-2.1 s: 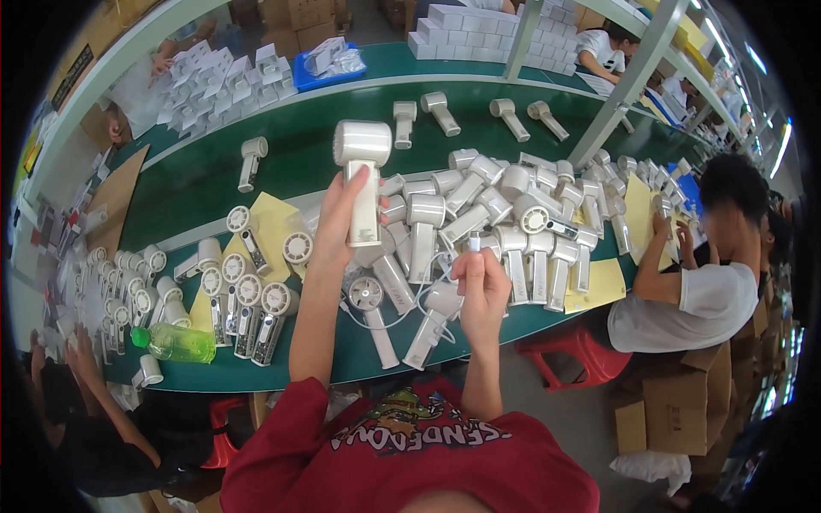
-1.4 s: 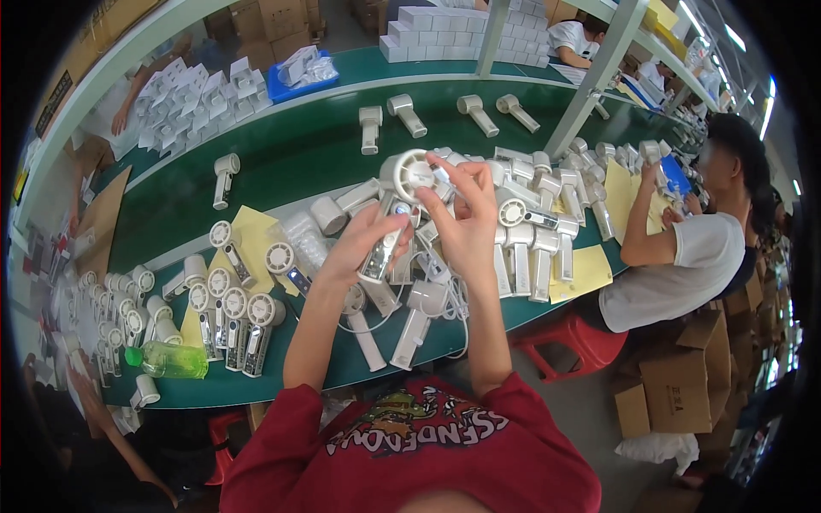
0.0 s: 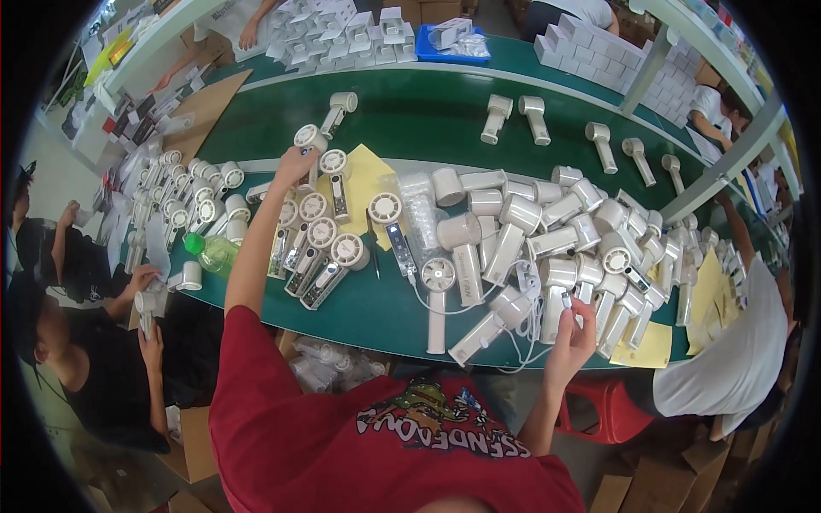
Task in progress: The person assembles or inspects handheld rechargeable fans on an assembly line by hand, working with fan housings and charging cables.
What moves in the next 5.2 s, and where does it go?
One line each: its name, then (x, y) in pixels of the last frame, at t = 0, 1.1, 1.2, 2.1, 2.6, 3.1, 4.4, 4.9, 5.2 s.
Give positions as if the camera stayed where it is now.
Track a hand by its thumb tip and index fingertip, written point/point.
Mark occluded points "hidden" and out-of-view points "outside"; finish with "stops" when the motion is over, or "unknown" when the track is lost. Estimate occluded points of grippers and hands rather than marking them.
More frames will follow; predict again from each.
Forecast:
white handheld fan: (305, 154) (334, 161) stops
white handheld fan: (495, 118) (480, 103) (509, 99) (529, 164) (605, 198) (570, 191) (568, 232) (573, 250) (578, 269)
white charging cable: (567, 304) (570, 321) (571, 302) (529, 251) (506, 256) (505, 269) (495, 286) (493, 306) (493, 312)
left hand: (316, 151)/(301, 157) (476, 117)/(464, 115) (495, 104)/(497, 108) (526, 168)/(524, 165) (509, 170)/(505, 160) (529, 195)/(526, 179) (559, 264)/(557, 231) (560, 289)/(564, 252) (564, 309)/(568, 280)
right hand: (566, 315)/(569, 303) (565, 325)/(570, 314) (567, 307)/(572, 295) (527, 255)/(526, 251) (507, 257)/(507, 258) (504, 264)/(503, 265) (577, 242)/(604, 225) (599, 263)/(611, 240) (612, 271)/(604, 252)

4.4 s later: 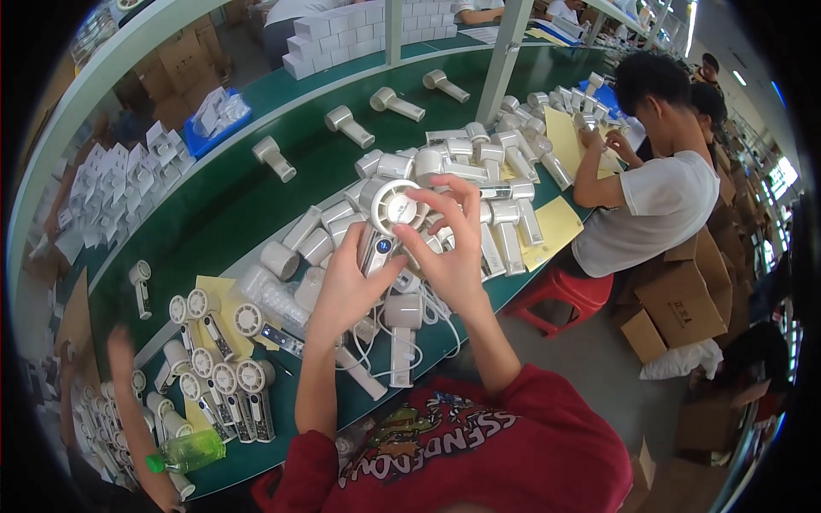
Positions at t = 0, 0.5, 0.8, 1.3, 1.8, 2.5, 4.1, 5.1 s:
white handheld fan: (387, 228) (405, 237) (422, 248) (366, 220) (330, 214) (321, 236) (160, 319) (214, 297)
white charging cable: (368, 321) (380, 337) (384, 344) (388, 315) (374, 303) (349, 325) (421, 259) (436, 246)
left hand: (404, 258)/(382, 230) (422, 277)/(403, 242) (437, 291)/(425, 261) (377, 243)/(377, 214) (343, 228)/(343, 202) (265, 232)/(348, 211) (164, 312)/(165, 322) (175, 284)/(172, 277)
right hand: (401, 231)/(412, 197) (434, 231)/(429, 204) (450, 230)/(428, 222) (443, 237)/(436, 204) (427, 257)/(417, 240) (345, 332)/(339, 327) (429, 253)/(412, 273) (446, 240)/(428, 259)

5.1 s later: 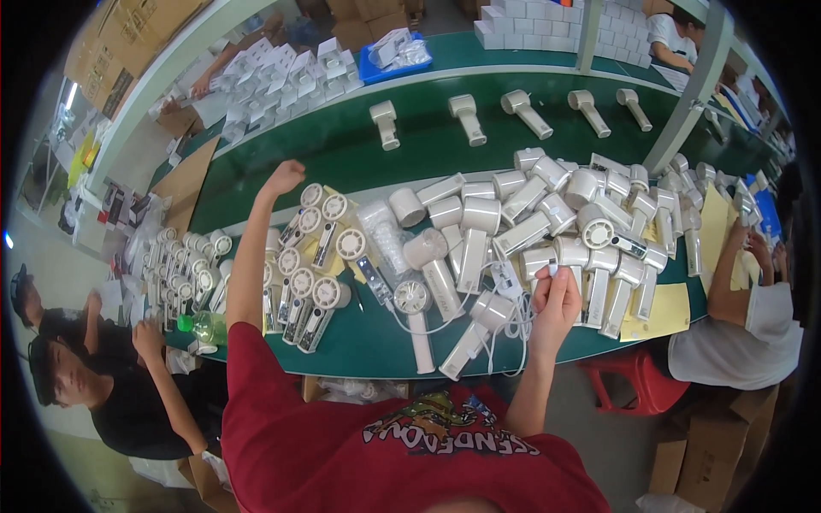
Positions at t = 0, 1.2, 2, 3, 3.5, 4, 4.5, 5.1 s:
white handheld fan: (385, 124) (462, 199) (431, 199) (476, 204) (450, 199) (453, 199) (333, 136) (349, 144)
white charging cable: (553, 269) (476, 273) (464, 282) (479, 290) (469, 283) (476, 285) (401, 324) (602, 281)
left hand: (302, 184)/(302, 177) (462, 195)/(473, 191) (459, 219)/(456, 189) (480, 234)/(492, 199) (455, 196)/(459, 172) (430, 202)/(473, 184) (327, 126)/(356, 120) (374, 149)/(348, 140)
right hand: (565, 269)/(540, 277) (471, 278)/(474, 277) (463, 284)/(461, 287) (477, 294)/(471, 296) (453, 300)/(454, 303) (474, 289)/(474, 288) (418, 326)/(408, 336) (604, 290)/(583, 298)

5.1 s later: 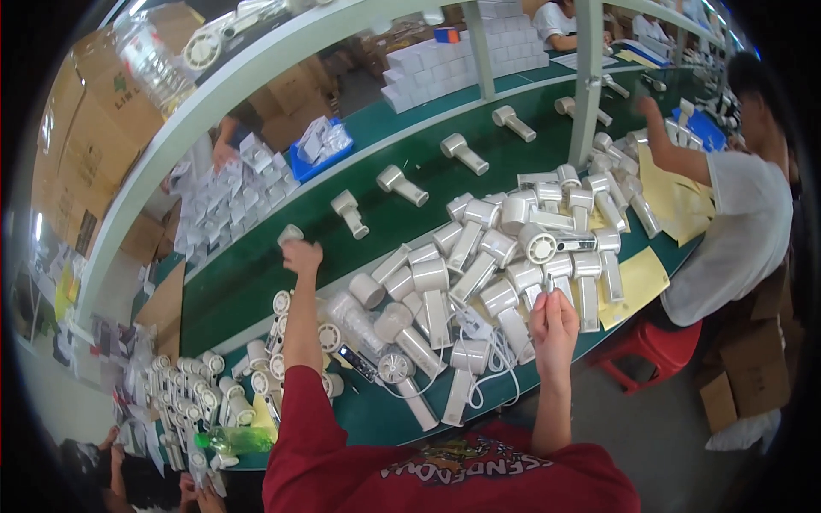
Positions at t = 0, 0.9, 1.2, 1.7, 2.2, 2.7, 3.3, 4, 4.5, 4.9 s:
white handheld fan: (294, 244) (252, 283) stops
white handheld fan: (349, 213) (340, 276) (345, 275) (355, 280) (333, 295) (255, 261) (307, 230) (272, 258) stops
white handheld fan: (402, 185) (402, 185) (402, 185) (402, 185) (402, 185) (402, 185) (402, 185) (359, 205) (396, 206) (369, 266)
white charging cable: (549, 286) (408, 320) (416, 329) (438, 329) (434, 330) (448, 332) (476, 311) (491, 302) (452, 290) (446, 323)
left hand: (317, 242)/(292, 240) (367, 271)/(368, 258) (392, 281)/(385, 261) (395, 276)/(404, 258) (398, 287)/(398, 252) (254, 241)/(276, 235) (313, 218)/(322, 226) (368, 205)/(349, 215) (410, 211)/(416, 207) (400, 263)/(396, 247)
right hand: (555, 293)/(538, 308) (406, 326)/(409, 336) (417, 331)/(423, 348) (434, 330)/(438, 349) (434, 336)/(435, 351) (445, 342)/(450, 351) (478, 316)/(476, 332) (493, 302)/(484, 314) (454, 298)/(444, 295) (450, 329)/(443, 348)

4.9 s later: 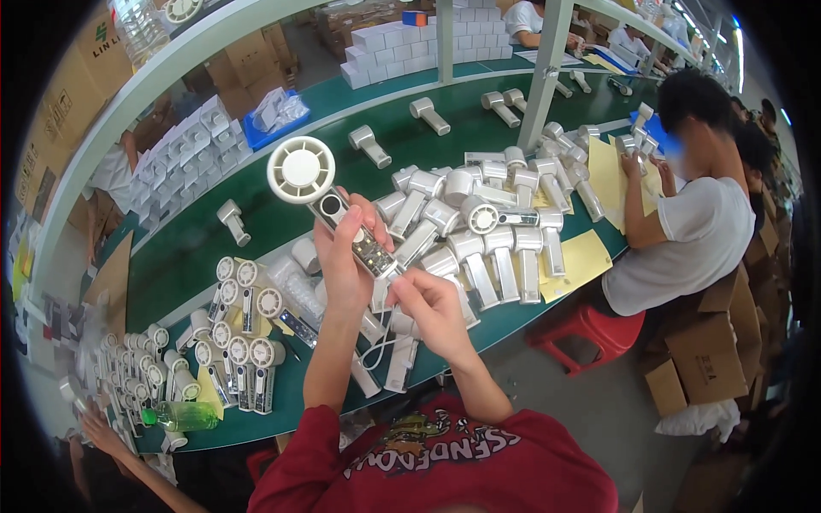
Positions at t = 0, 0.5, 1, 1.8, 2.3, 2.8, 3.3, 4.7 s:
white handheld fan: (328, 203) (331, 207) (325, 205) (235, 188) (279, 187) (266, 202) (240, 221) (240, 221)
white handheld fan: (369, 146) (369, 146) (369, 146) (369, 146) (369, 146) (369, 146) (369, 146) (333, 213)
white charging cable: (395, 278) (392, 295) (397, 279) (393, 276) (421, 266) (438, 261) (455, 257) (368, 271)
left hand: (355, 211)/(352, 199) (369, 222)/(365, 205) (366, 223)/(356, 188) (236, 181)/(261, 174) (291, 179)/(290, 186) (264, 197)/(262, 206) (250, 209)/(239, 207) (336, 211)/(349, 201)
right hand: (398, 283)/(391, 303) (389, 293)/(382, 310) (399, 282)/(392, 298) (394, 284)/(390, 292) (424, 270)/(415, 280) (438, 263)/(430, 272) (457, 256)/(445, 267) (369, 274)/(379, 276)

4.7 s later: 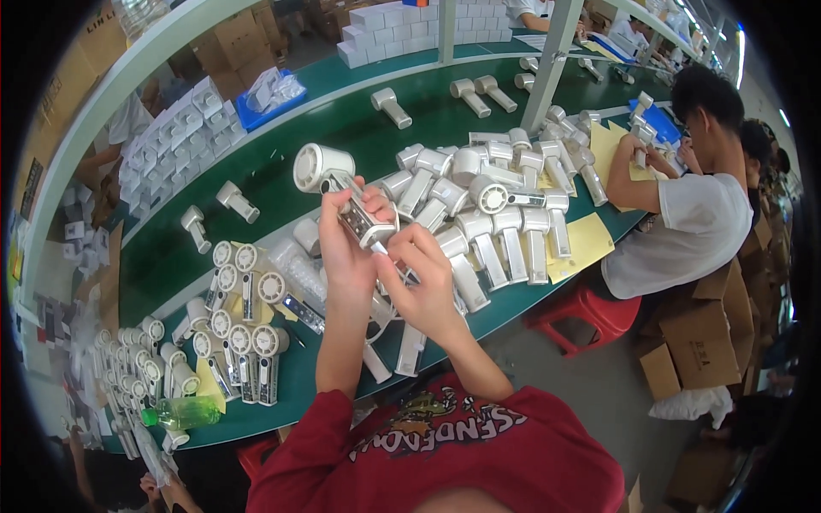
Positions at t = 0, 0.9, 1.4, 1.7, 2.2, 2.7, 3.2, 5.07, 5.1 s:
white handheld fan: (340, 192) (346, 181) (346, 179) (266, 187) (304, 186) (281, 169) (269, 186) hidden hidden
white handheld fan: (390, 108) (390, 108) (390, 108) (390, 108) (390, 108) (390, 108) (390, 108) (306, 210) (307, 210)
white charging cable: (382, 253) (397, 259) (406, 257) (376, 288) (425, 254) (442, 246) (443, 245) (377, 275) (379, 274)
left hand: (346, 190)/(359, 179) (356, 188)/(367, 171) (380, 192)/(367, 156) (271, 166)/(276, 170) (278, 175)/(319, 182) (293, 158)/(292, 167) (271, 188)/(257, 191) (319, 208)/(327, 189) (318, 207)/(325, 189)
right hand: (383, 256)/(394, 258) (398, 261)/(397, 276) (401, 257)/(403, 271) (371, 292)/(385, 304) (430, 258)/(434, 282) (444, 247)/(448, 272) (446, 244)/(450, 268) (381, 280)/(378, 292) (380, 278)/(377, 291)

